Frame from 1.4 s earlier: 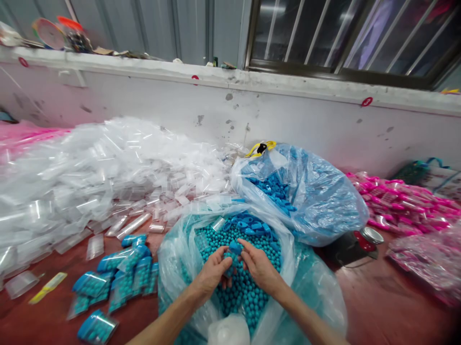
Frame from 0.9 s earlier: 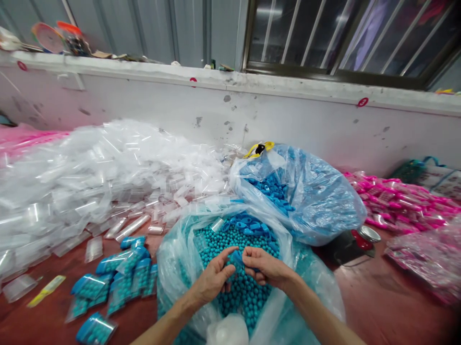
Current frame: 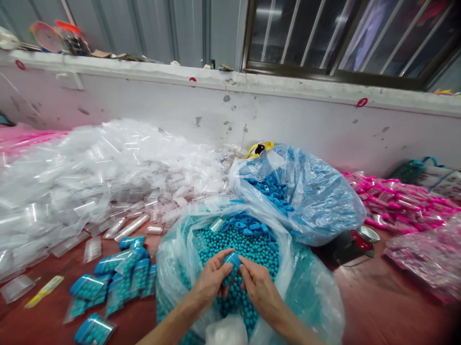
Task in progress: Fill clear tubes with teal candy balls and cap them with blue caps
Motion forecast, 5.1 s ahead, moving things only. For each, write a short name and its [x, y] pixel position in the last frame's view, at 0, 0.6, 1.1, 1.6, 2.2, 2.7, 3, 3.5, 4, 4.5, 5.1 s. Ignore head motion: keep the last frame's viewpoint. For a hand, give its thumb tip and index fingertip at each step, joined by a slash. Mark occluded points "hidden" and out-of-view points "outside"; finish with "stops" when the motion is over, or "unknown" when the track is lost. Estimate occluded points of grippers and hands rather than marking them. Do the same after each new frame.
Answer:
clear tube of teal candy: [228, 274] [227, 269] [229, 271] [231, 277] [176, 269] [132, 263] stops
blue cap: [233, 261] [231, 259] [227, 255] [229, 260] [182, 256] [143, 252] stops
clear tube of teal candy: hidden hidden hidden hidden hidden [224, 247] [219, 261] [229, 256] [239, 252] [238, 254] [235, 256]
blue cap: hidden hidden hidden hidden hidden hidden hidden hidden [249, 238] [254, 238] [240, 243]
left hand: [234, 262]/[234, 252] [233, 261]/[232, 254] [234, 258]/[231, 243] [235, 262]/[235, 257] [167, 241]/[169, 231] [225, 242]/[225, 248] [227, 250]/[223, 259] [240, 262]/[243, 259] [242, 262]/[241, 255] [246, 248]/[242, 248] [241, 248]/[239, 245]
right hand: [239, 262]/[233, 272] [242, 265]/[236, 262] [223, 297]/[228, 244] [221, 289]/[229, 251] [204, 252]/[199, 233] [230, 248]/[225, 248] [230, 253]/[223, 254] [234, 229]/[231, 232] [255, 241]/[248, 235] [254, 239]/[248, 238] [246, 244]/[238, 243]

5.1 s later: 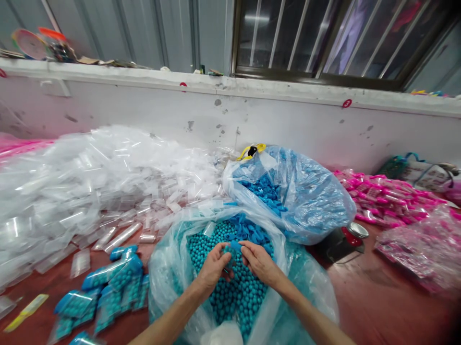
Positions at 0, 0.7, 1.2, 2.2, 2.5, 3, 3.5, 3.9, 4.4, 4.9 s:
clear tube of teal candy: [230, 261] [227, 269] [226, 274] [226, 280] [226, 280] [223, 268] [228, 280] [226, 276] [211, 290] hidden
blue cap: [235, 247] [231, 256] [230, 261] [230, 269] [229, 269] [223, 257] [226, 262] [226, 261] [206, 270] hidden
bunch of capped candy tubes: [105, 289] [105, 289] [105, 289] [105, 289] [105, 289] [105, 289] [105, 289] [105, 289] [105, 289] [86, 301]
left hand: [235, 253]/[234, 250] [230, 260]/[233, 250] [233, 268]/[234, 253] [231, 272]/[234, 260] [230, 269]/[230, 262] [228, 267]/[226, 253] [233, 263]/[233, 257] [229, 267]/[229, 254] [205, 271]/[209, 267] [140, 269]/[143, 252]
right hand: [241, 248]/[233, 248] [242, 264]/[230, 260] [239, 262]/[233, 259] [238, 274]/[235, 282] [237, 275]/[229, 275] [229, 265]/[228, 250] [221, 292]/[224, 254] [218, 297]/[227, 250] [209, 305]/[207, 262] [215, 296]/[209, 275]

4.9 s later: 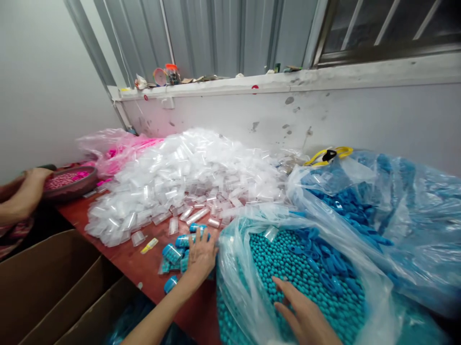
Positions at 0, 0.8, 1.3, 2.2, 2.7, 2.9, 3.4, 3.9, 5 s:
bunch of capped candy tubes: [181, 254] [176, 251] [147, 286] hidden hidden hidden hidden hidden hidden
plastic bag of teal candy balls: [303, 286] [303, 286] [303, 286] [295, 268] [295, 264] [295, 265] [297, 270] [295, 261] [292, 260]
left hand: [212, 246]/[214, 232] [192, 258]/[192, 256] [184, 278]/[187, 263] [254, 234]/[258, 233] [259, 235]/[263, 233] [260, 233]/[265, 232] [252, 233]/[261, 227] [242, 231]/[250, 226] [248, 239]/[255, 227]
right hand: [279, 305]/[272, 279] [279, 307]/[273, 290] unknown

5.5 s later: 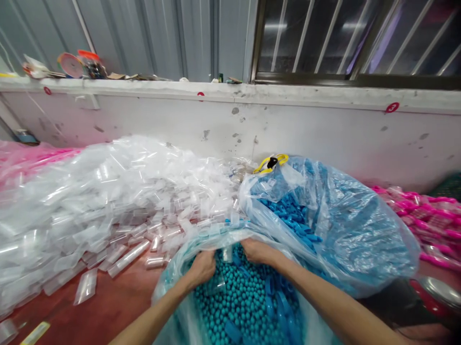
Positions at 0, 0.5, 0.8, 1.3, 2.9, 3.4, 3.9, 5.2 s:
handful of empty clear tubes: hidden hidden hidden hidden hidden [210, 210] [223, 258] [218, 263]
left hand: [214, 262]/[222, 247] [225, 259]/[226, 250] [221, 295]/[229, 276] [212, 269]/[213, 260] unknown

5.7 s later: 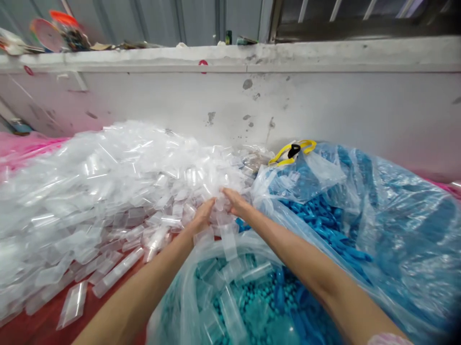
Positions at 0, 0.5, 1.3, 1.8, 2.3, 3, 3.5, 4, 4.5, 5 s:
handful of empty clear tubes: [219, 211] [233, 276] hidden hidden hidden hidden hidden hidden hidden hidden
left hand: [217, 195]/[219, 198] [238, 287]/[234, 267] [235, 301]/[240, 276] [243, 283]/[255, 255] [263, 329]/[264, 283] [246, 298]/[249, 269] [212, 292]/[223, 266] [248, 299]/[261, 268] [247, 295]/[255, 258] [238, 280]/[235, 258]
right hand: [218, 187]/[217, 187] [240, 265]/[231, 261] [252, 284]/[243, 249] [276, 278]/[264, 265] [272, 317]/[260, 303] [265, 298]/[256, 273] unknown

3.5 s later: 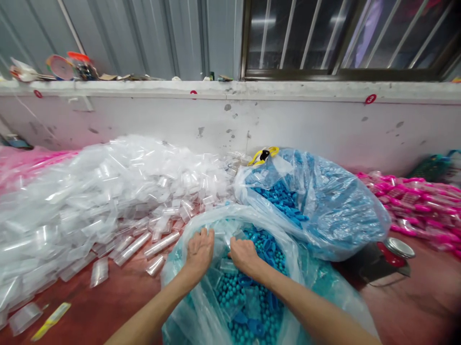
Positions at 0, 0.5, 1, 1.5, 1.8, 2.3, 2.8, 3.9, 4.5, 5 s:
clear tube of teal candy: hidden hidden hidden hidden hidden hidden hidden [243, 281] [246, 284] [248, 289]
blue cap: hidden hidden hidden hidden hidden hidden hidden [262, 275] [253, 271] [252, 276]
left hand: [205, 242]/[213, 229] [228, 243]/[237, 225] [228, 242]/[233, 219] [221, 228]/[219, 218] [230, 234]/[230, 233] [235, 317]/[241, 297] [235, 270]/[234, 255] [259, 284]/[258, 287] [253, 281]/[246, 276] [254, 284]/[250, 269]

